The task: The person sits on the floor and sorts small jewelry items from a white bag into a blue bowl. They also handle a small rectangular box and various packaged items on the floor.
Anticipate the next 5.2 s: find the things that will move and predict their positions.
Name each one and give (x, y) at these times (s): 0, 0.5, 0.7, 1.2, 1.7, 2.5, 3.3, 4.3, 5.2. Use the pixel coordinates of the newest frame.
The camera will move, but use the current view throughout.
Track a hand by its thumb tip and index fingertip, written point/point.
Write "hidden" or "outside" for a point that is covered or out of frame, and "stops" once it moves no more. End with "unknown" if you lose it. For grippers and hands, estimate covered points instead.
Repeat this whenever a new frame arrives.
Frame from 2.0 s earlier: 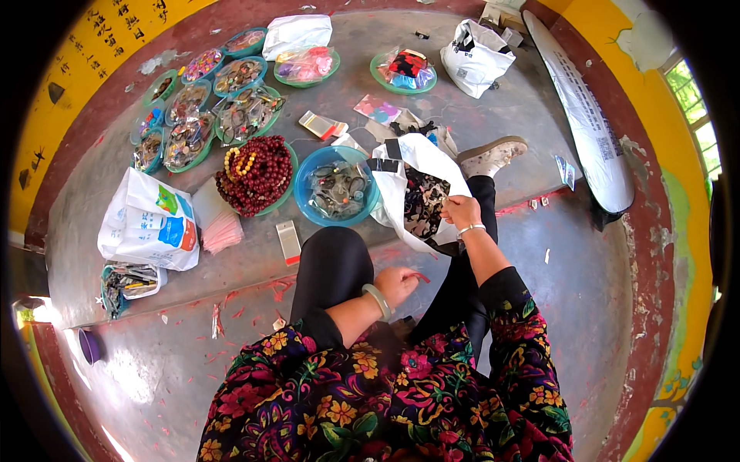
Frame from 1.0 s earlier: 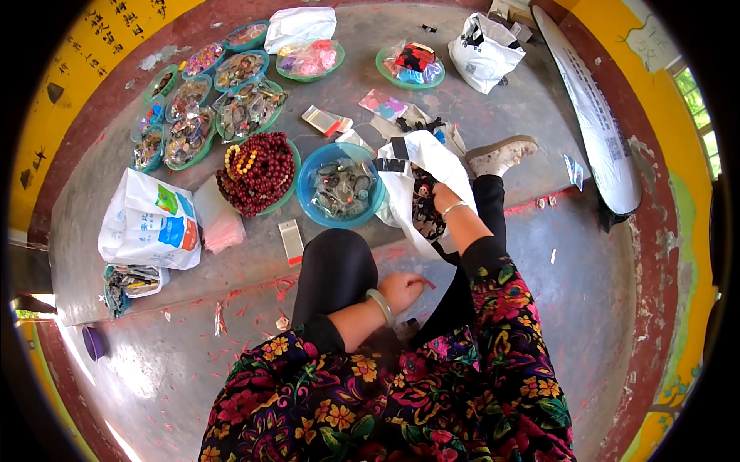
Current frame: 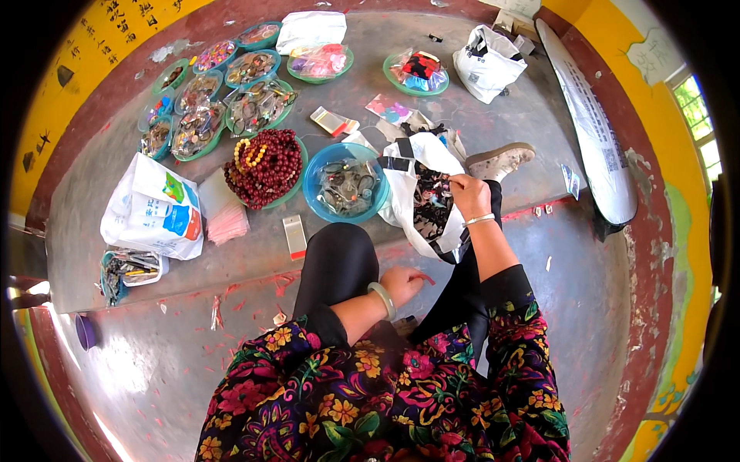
black hair tie with pearl bead: (446, 184) (448, 187) (448, 197) (447, 273) (429, 304) (427, 303) (422, 303) (424, 310) (427, 315)
left hand: (422, 280)/(428, 278) (423, 281)/(429, 280) (419, 278)/(425, 276) (414, 299)/(428, 293) (401, 306)/(414, 305) (400, 302)/(409, 301) (404, 298)/(410, 302) (408, 304)/(418, 305) (411, 305)/(423, 307)
right hand: (452, 184)/(449, 186) (456, 185)/(453, 185) (465, 195)/(464, 193) (463, 274)/(460, 275) (451, 299)/(457, 273) (434, 305)/(429, 299) (425, 306)/(422, 294) (422, 313)/(416, 307) (428, 323)/(419, 316)

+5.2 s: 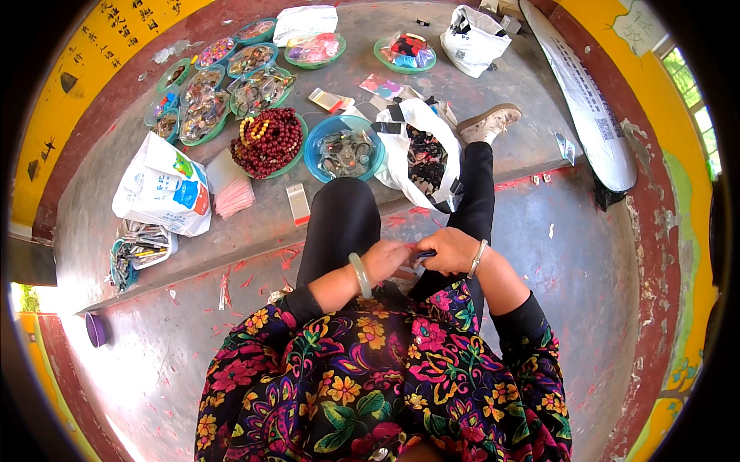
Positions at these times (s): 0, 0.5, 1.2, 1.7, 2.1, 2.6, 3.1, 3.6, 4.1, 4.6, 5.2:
black hair tie with pearl bead: (424, 255) (423, 245) (422, 260) (427, 217) (401, 223) (407, 231) (405, 231) (403, 231) (404, 233) (405, 231) (403, 221)
small clear plastic pouch with red strip: (408, 268) (406, 269) (407, 273) (354, 204) (371, 207) (377, 207) (379, 210) (378, 211) (381, 216) (385, 220) (394, 217)
left hand: (408, 249)/(421, 252) (406, 248)/(417, 252) (408, 248)/(420, 255) (370, 199)/(373, 190) (376, 204)/(393, 197) (397, 223)/(404, 207) (399, 221)/(410, 211) (386, 213)/(404, 207) (394, 220)/(408, 214) (398, 222)/(412, 218) (388, 214)/(401, 207)
right hand: (426, 262)/(417, 259) (426, 247)/(420, 243) (432, 273)/(416, 267) (431, 220)/(417, 228) (413, 229)/(391, 226) (409, 247)/(395, 228) (408, 248)/(395, 228) (407, 248)/(395, 225) (404, 250)/(394, 231) (408, 248)/(397, 231) (414, 232)/(413, 230)

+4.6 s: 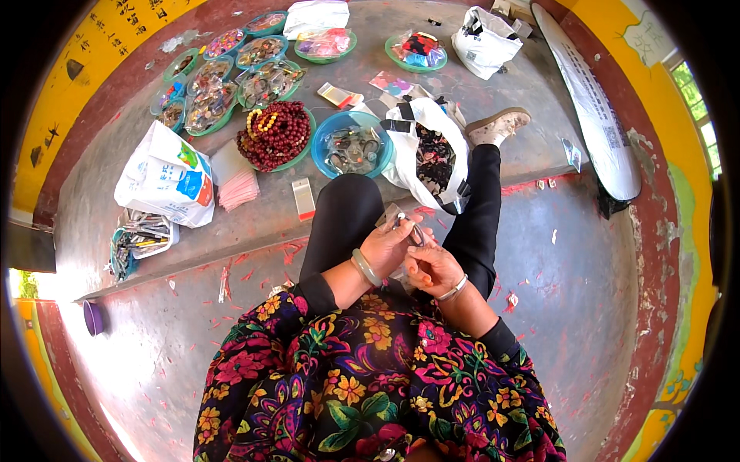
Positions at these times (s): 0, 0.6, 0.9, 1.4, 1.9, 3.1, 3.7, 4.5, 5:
black hair tie with pearl bead: (413, 231) (411, 220) (432, 218) (442, 237) (438, 231) (443, 234) (442, 237) (437, 237) (432, 234)
small clear plastic pouch with red strip: (393, 218) (402, 217) (429, 219) (440, 235) (438, 233) (444, 232) (443, 233) (436, 231) (433, 231)
left hand: (406, 221)/(420, 218) (396, 213)/(409, 207) (402, 214)/(405, 198) (435, 248)/(444, 234) (432, 237)/(441, 233) (429, 243)/(432, 242) (427, 247)/(430, 248) (437, 230)/(443, 220) (430, 224)/(437, 221)
right hand: (415, 248)/(405, 230) (421, 233)/(420, 230) (445, 226)/(448, 225) (450, 235)/(454, 235) (444, 234)/(444, 224) (454, 223)/(449, 218) (458, 223)/(449, 218) (446, 231)/(445, 219) (445, 231)/(444, 225)

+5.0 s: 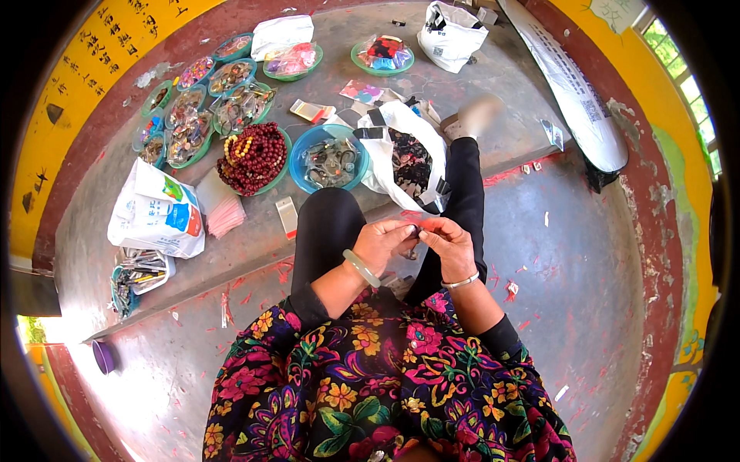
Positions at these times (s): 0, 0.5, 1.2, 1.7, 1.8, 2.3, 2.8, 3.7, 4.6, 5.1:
black hair tie with pearl bead: (413, 237) (411, 237) (413, 228) (408, 226) (406, 226) (399, 230) hidden hidden hidden hidden
left hand: (409, 227)/(417, 223) (402, 222)/(411, 222) (397, 210)/(410, 210) (394, 211)/(404, 209) (395, 213)/(405, 212) (394, 222)/(404, 223) (407, 235)/(415, 228) (412, 248)/(415, 244) stops
right hand: (425, 232)/(423, 226) (428, 227)/(430, 225) (423, 237)/(422, 235) (419, 245)/(415, 247) (417, 247)/(413, 249) (411, 256)/(407, 258) (423, 230)/(421, 224) (422, 243)/(421, 242) stops

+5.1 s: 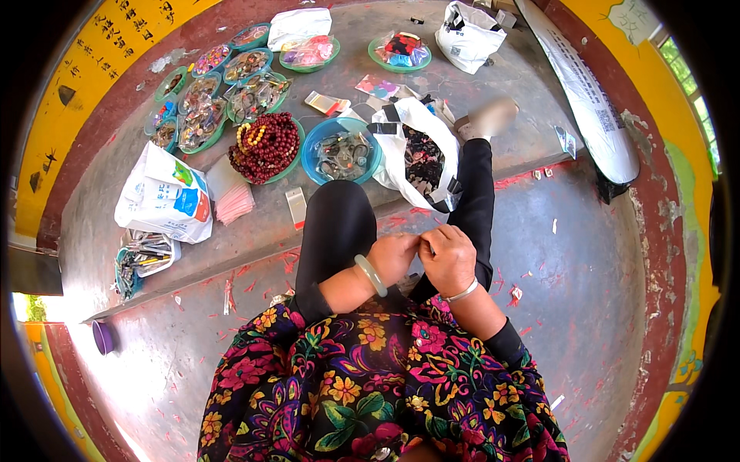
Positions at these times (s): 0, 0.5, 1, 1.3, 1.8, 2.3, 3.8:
small clear plastic pouch with red strip: (417, 241) (421, 236) (423, 236) (419, 234) (395, 231) (425, 237) (401, 245)
left hand: (418, 246)/(423, 240) (416, 241)/(422, 233) (416, 239)/(421, 233) (414, 239)/(418, 233) (415, 240)/(420, 228) (416, 239)/(422, 232) (399, 233)/(406, 235)
right hand: (431, 238)/(429, 237) (431, 237)/(430, 232) (434, 235)/(435, 234) (430, 238)/(431, 234) (430, 237)/(431, 235) (436, 237)/(435, 237) (516, 319)/(515, 311)

